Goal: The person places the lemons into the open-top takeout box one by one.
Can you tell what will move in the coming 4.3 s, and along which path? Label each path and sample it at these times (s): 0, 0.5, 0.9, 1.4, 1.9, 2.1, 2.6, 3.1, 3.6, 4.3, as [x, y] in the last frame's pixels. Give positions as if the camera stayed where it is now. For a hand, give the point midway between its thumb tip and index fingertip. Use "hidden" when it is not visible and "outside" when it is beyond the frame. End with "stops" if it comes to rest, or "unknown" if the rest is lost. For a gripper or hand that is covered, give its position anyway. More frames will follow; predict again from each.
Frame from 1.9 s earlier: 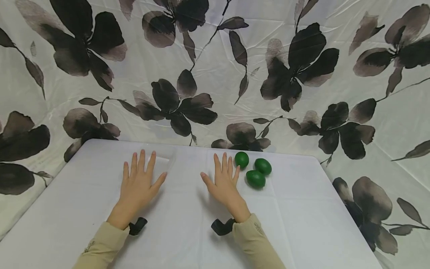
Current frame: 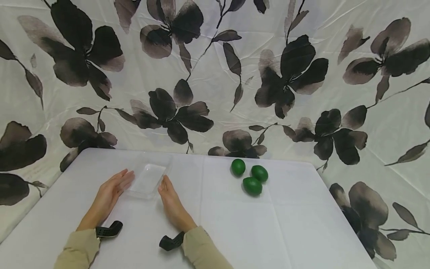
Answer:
clear plastic takeout box: [147, 177] [153, 178] [165, 178] [185, 182] [199, 186] [202, 186] stops
left hand: [120, 171] [127, 174] [141, 177] [163, 182] unknown
right hand: [158, 179] [163, 181] [176, 182] unknown

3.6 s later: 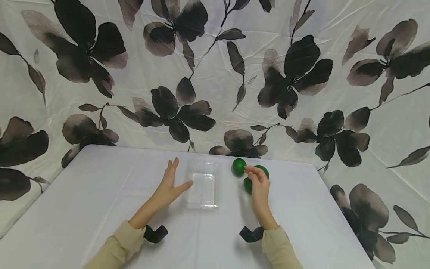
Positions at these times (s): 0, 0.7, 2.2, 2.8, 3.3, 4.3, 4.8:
green lemon: [251, 185] [253, 185] [246, 191] [244, 191] [239, 181] [206, 164] [200, 174]
left hand: [179, 169] [194, 185] [194, 186] unknown
right hand: [242, 170] [243, 176] [237, 190] [234, 191] [230, 178] [199, 162] [193, 172]

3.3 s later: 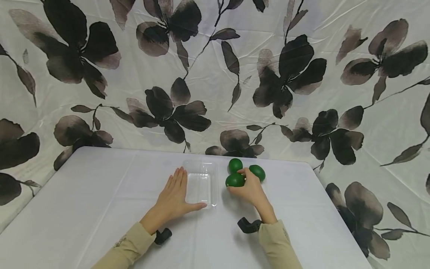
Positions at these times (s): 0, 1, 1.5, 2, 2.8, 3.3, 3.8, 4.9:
green lemon: [235, 181] [201, 165] [195, 174] stops
right hand: [226, 178] [195, 163] [189, 173] [191, 170] [196, 170] [199, 167] [224, 146] [248, 171]

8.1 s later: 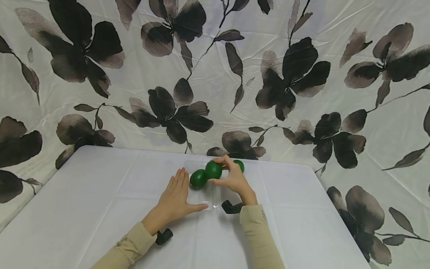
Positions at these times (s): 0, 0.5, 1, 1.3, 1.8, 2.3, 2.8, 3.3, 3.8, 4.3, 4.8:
green lemon: [214, 170] [208, 180] [206, 187] stops
right hand: [206, 171] [201, 181] [198, 188] [197, 188] [197, 187] [197, 188] [204, 167] [227, 151] [227, 164] [227, 165] [225, 161]

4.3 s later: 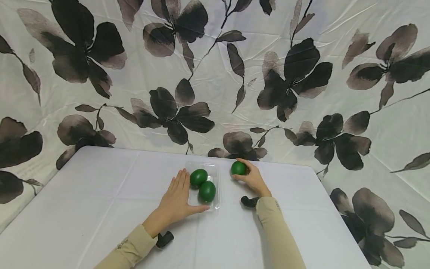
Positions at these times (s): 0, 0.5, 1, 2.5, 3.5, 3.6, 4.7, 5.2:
green lemon: [239, 170] [236, 164] [229, 156] [197, 187] [195, 191] [194, 192] [193, 196] [193, 196]
right hand: [228, 167] [227, 162] [219, 155] [188, 187] stops

